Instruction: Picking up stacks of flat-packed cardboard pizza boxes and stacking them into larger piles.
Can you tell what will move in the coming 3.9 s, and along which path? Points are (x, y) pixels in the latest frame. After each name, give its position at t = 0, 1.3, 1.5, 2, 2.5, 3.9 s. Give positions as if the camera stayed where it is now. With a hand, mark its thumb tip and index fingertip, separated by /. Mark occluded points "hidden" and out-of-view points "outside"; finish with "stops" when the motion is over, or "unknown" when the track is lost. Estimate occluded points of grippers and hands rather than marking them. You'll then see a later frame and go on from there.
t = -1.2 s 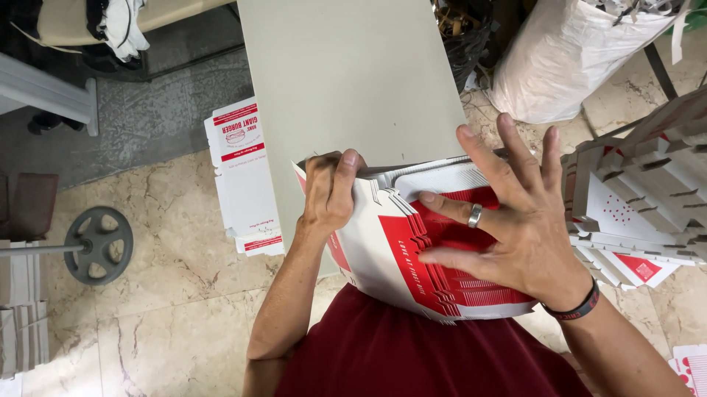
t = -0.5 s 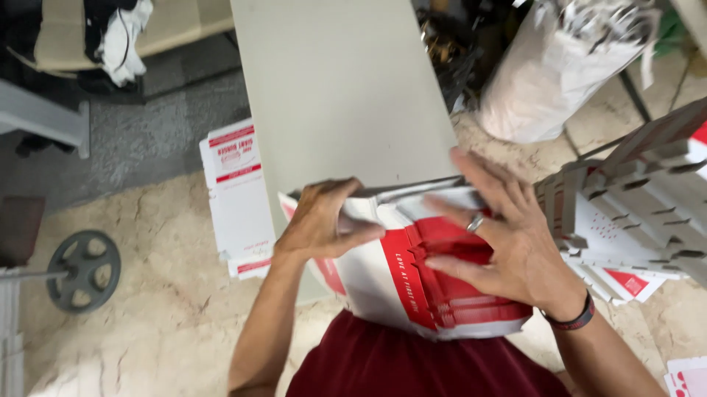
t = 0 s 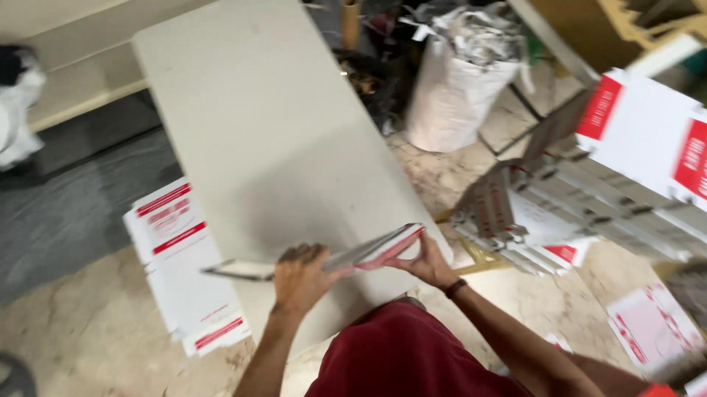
stack of flat red-and-white cardboard boxes: (329, 262) (314, 269) (316, 269) (320, 255) (525, 216) (684, 156)
left hand: (351, 271)/(326, 263) (260, 285)/(245, 259) (265, 283)/(236, 256) (259, 272)/(254, 269) (426, 171)/(418, 167) (638, 88)/(593, 91)
right hand: (384, 270)/(404, 234) (381, 264)/(398, 233) (383, 260)/(399, 231) (390, 249)/(394, 240) (659, 230)/(652, 227) outside

